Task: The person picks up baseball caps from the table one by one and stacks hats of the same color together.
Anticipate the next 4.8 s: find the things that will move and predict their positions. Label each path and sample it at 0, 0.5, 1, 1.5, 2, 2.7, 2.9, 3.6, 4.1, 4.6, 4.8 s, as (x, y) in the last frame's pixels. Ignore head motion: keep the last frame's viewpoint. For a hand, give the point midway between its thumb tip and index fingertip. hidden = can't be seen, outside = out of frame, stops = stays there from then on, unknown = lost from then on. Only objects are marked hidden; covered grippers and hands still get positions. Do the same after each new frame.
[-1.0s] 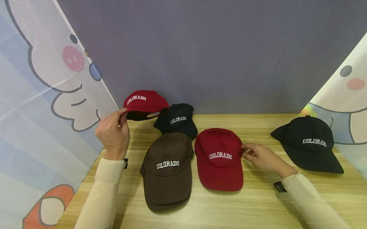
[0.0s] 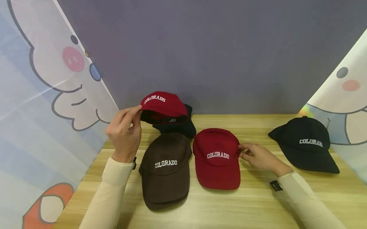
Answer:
red Colorado baseball cap: (163, 106) (175, 102) (178, 103) (180, 102) (189, 106) (202, 112) (204, 115) (211, 122) (216, 128) (217, 132) (218, 134)
left hand: (136, 108) (149, 104) (153, 106) (156, 107) (166, 112) (180, 121) (185, 123) (200, 133) (210, 141) (216, 148) (218, 151)

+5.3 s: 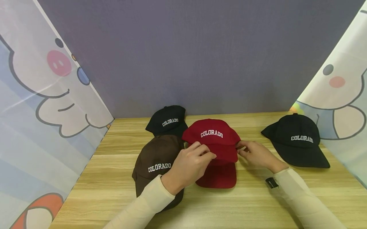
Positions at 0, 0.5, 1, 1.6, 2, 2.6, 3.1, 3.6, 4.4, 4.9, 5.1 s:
red Colorado baseball cap: (212, 139) (213, 144) (213, 148) (212, 151) (212, 152) (213, 153) (213, 153) stops
left hand: (215, 160) (216, 169) (217, 174) (217, 179) (218, 181) (219, 183) (219, 184) (219, 185) (218, 186) stops
right hand: (239, 152) (245, 143) (241, 138) (233, 140) (232, 143) (230, 145) (229, 147) (229, 147) (229, 148) (228, 150) (228, 151)

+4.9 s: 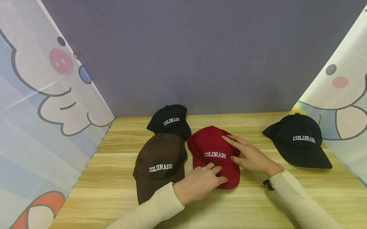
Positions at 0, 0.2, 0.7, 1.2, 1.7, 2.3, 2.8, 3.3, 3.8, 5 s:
left hand: (221, 188) (220, 188) (221, 191) (220, 195) (220, 195) (220, 194) (220, 194) (219, 192) (218, 191) (212, 168)
right hand: (230, 150) (229, 151) (228, 153) (227, 155) (227, 153) (231, 149) (231, 149) (233, 149) (236, 148) (298, 126)

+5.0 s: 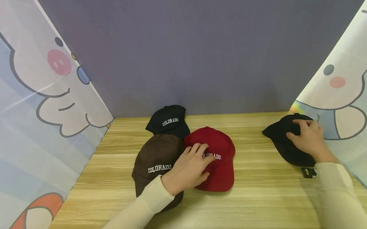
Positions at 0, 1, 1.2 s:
black Colorado baseball cap: (295, 140) (284, 139) (278, 139)
right hand: (296, 126) (288, 138) (282, 140)

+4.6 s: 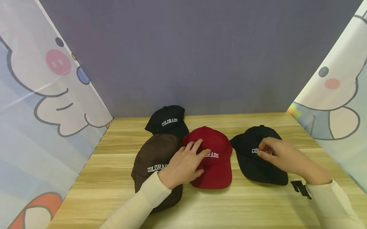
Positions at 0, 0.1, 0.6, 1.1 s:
left hand: (207, 162) (206, 162) (189, 147) (161, 126)
right hand: (263, 155) (264, 162) (265, 170) (264, 168)

